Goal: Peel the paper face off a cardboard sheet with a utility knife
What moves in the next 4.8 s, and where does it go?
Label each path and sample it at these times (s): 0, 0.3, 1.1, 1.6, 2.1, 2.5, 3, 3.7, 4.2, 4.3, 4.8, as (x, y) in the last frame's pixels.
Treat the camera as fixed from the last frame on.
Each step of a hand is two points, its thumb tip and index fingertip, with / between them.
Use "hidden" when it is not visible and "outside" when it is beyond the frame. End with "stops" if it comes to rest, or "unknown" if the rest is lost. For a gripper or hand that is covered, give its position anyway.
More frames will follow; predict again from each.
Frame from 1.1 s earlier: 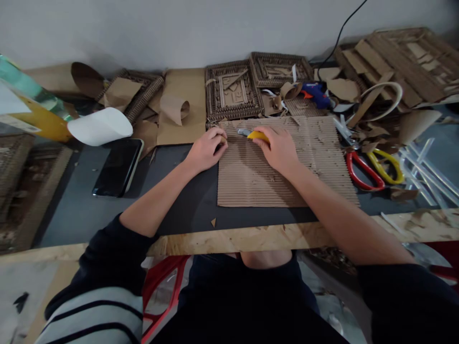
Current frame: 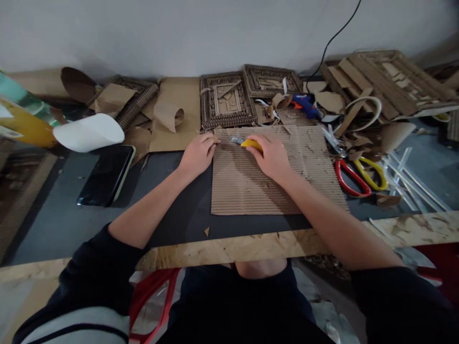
yellow utility knife: (254, 144) (255, 144) (251, 131) (271, 124) (274, 126) (274, 126) (274, 126) (270, 123) (258, 135) (258, 137) (253, 135)
left hand: (213, 146)/(219, 147) (213, 147)/(212, 140) (230, 157)/(214, 127) (233, 164)/(217, 125) (235, 165)/(218, 128) (235, 164)/(223, 135) (233, 164)/(220, 130) (234, 166)/(225, 136) (236, 168)/(226, 135) (236, 168)/(225, 135) (235, 167)/(221, 132)
right hand: (247, 145)/(243, 140) (248, 145)/(243, 141) (243, 130)/(240, 130) (251, 126)/(246, 117) (230, 133)/(228, 137) (235, 120)/(229, 124) (224, 127)/(221, 133) (258, 123)/(259, 119) (244, 136)/(244, 133) (244, 137)/(243, 133) (240, 137)/(239, 132)

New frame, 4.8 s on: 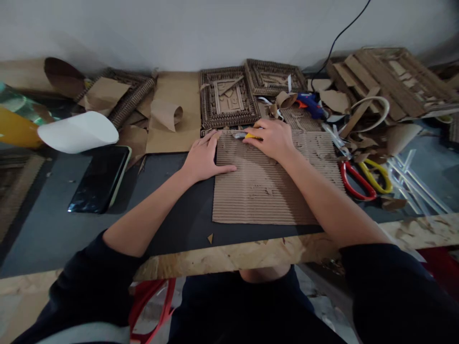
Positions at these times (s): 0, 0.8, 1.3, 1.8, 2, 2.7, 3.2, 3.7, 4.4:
yellow utility knife: (257, 136) (276, 132) (276, 132) (273, 128) (281, 136) (274, 159) (273, 158) (277, 144) (286, 144)
left hand: (238, 169)/(223, 132) (237, 168)/(222, 133) (237, 166)/(225, 135) (236, 165)/(231, 141) (235, 164)/(230, 143) (224, 155)/(225, 149) stops
right hand: (243, 138)/(241, 132) (230, 131)/(229, 138) (247, 109)/(241, 113) (262, 130)/(263, 125) (269, 138)/(267, 132) (262, 160)/(263, 156) (260, 158)/(261, 154) (266, 145)/(265, 139) (243, 151)/(242, 158)

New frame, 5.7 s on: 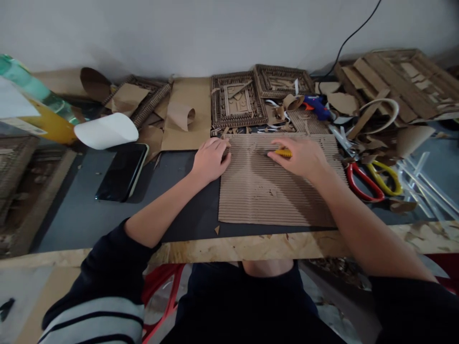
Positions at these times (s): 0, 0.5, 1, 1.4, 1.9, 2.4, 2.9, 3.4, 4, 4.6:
yellow utility knife: (288, 153) (278, 155) (292, 140) (302, 141) (302, 141) (302, 141) (302, 141) (302, 141) (296, 137) (324, 126)
left hand: (226, 153)/(230, 149) (227, 152)/(230, 146) (228, 153)/(230, 142) (229, 153)/(231, 144) (230, 154)/(230, 145) (230, 154)/(230, 145) (230, 154)/(230, 145) (230, 154)/(230, 144) (230, 154)/(232, 145) (240, 135)/(237, 135)
right hand: (269, 151)/(269, 144) (260, 155)/(260, 152) (279, 138)/(273, 131) (254, 152)/(250, 153) (257, 151)/(254, 158) (257, 151)/(255, 158) (252, 146)/(249, 147) (252, 145)/(252, 147) (284, 136)/(290, 122) (317, 126)/(317, 117)

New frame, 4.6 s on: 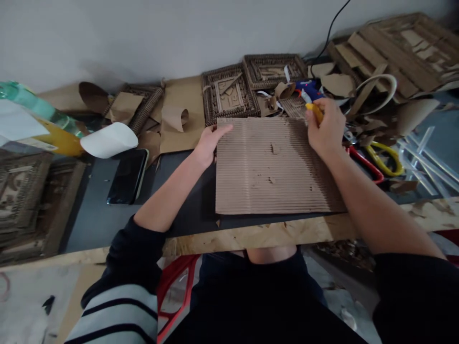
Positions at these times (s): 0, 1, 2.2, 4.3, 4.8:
corrugated cardboard sheet: (275, 165) (202, 128) (227, 155) stops
yellow utility knife: (316, 113) (331, 135) (282, 159) (290, 152) (291, 148)
left hand: (233, 131)/(231, 131) (152, 106)/(143, 106) (192, 143)/(179, 135) (194, 144)/(182, 136) (196, 143)/(182, 134)
right hand: (310, 114)/(311, 104) (315, 139)/(317, 129) (270, 162)/(266, 154) (282, 139)/(291, 153) (290, 131)/(285, 145)

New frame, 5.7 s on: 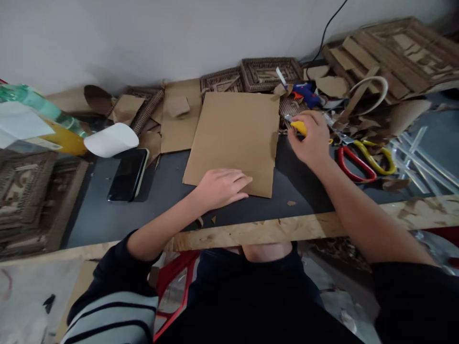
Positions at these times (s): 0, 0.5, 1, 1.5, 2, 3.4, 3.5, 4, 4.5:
corrugated cardboard sheet: (234, 140) (235, 139) (234, 132) (247, 130) (248, 131) (230, 126) (231, 126) (230, 126) (226, 126)
left hand: (248, 195)/(248, 182) (254, 189)/(248, 190) (255, 183)/(254, 185) (223, 193)/(225, 184) (222, 189)/(220, 193) (234, 181)/(237, 184) (235, 183)/(239, 184) (241, 185)/(236, 181) (230, 170)/(236, 160)
right hand: (288, 133)/(285, 125) (266, 149)/(263, 154) (264, 142)/(272, 125) (285, 128)/(285, 117) (293, 120)/(287, 116) (262, 141)/(266, 138) (262, 142)/(266, 138) (262, 143)/(266, 142) (292, 127)/(302, 120)

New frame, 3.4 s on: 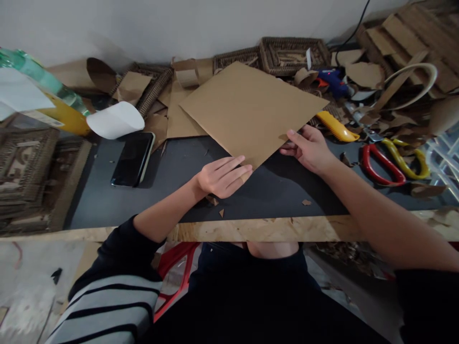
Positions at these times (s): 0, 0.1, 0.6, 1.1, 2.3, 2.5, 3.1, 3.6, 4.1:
yellow utility knife: (333, 124) (333, 124) (333, 124) (333, 120) (279, 163) stops
left hand: (247, 172)/(250, 176) (247, 174)/(251, 175) (254, 177)/(249, 172) (242, 160)/(250, 150) (236, 156)/(246, 145) (235, 156)/(246, 144) (235, 156)/(248, 144) (234, 154)/(247, 144) (238, 156)/(248, 144)
right hand: (283, 130)/(285, 128) (282, 131)/(285, 127) (283, 132)/(283, 132) (314, 117)/(325, 111) (265, 167)/(258, 152) (266, 165)/(262, 151) (267, 167)/(258, 153) stops

